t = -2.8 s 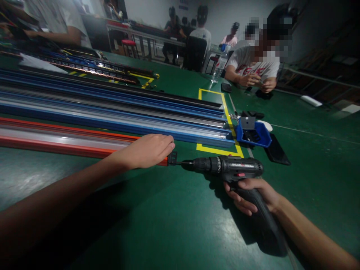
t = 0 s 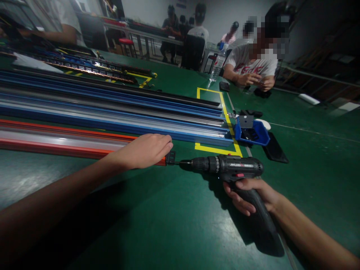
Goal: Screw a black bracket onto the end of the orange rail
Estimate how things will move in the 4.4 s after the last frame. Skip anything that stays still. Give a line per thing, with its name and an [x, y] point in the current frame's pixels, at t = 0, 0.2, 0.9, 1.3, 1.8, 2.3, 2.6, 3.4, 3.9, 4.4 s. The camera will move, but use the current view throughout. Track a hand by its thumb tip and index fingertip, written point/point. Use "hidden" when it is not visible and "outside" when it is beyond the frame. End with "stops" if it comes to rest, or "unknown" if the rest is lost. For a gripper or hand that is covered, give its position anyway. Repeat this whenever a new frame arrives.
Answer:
black cordless drill: [237, 173] [237, 173] [238, 173] [237, 173] [237, 173] [237, 173] [237, 173] [237, 173] [247, 173] [275, 168]
small screw: hidden hidden hidden hidden hidden hidden hidden [176, 163] [178, 156] [215, 164]
left hand: [172, 147]/[168, 150] [172, 148]/[168, 150] [171, 147]/[168, 150] [171, 147]/[168, 150] [172, 147]/[168, 150] [172, 144]/[171, 141] [172, 145]/[169, 145] [172, 145]/[169, 146] [171, 144]/[169, 146] [171, 145]/[174, 140]
right hand: [238, 184]/[229, 191] [238, 185]/[230, 191] [238, 185]/[230, 191] [238, 185]/[230, 191] [238, 184]/[227, 190] [240, 185]/[227, 189] [240, 185]/[227, 189] [239, 185]/[227, 189] [250, 186]/[234, 186] [279, 185]/[263, 177]

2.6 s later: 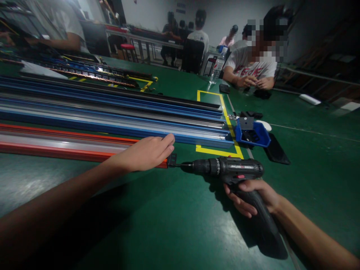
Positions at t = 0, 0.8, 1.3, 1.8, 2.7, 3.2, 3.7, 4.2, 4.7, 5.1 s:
black cordless drill: [238, 175] [238, 174] [248, 175] [276, 170] [270, 177] [266, 178] [261, 183] stops
small screw: hidden [178, 165] [179, 159] [216, 166] hidden hidden hidden hidden hidden hidden
left hand: [173, 147]/[170, 148] [173, 147]/[170, 149] [172, 147]/[171, 148] [172, 148]/[175, 142] [216, 181]/[215, 180] [231, 203]/[234, 195] [232, 209]/[239, 206] [227, 206]/[234, 211] [232, 216]/[238, 223] [212, 131]/[210, 124]
right hand: [242, 187]/[228, 191] [241, 187]/[228, 191] [252, 188]/[236, 188] [280, 187]/[263, 179] [271, 193]/[254, 186] [267, 193]/[250, 188] [265, 199]/[245, 194] stops

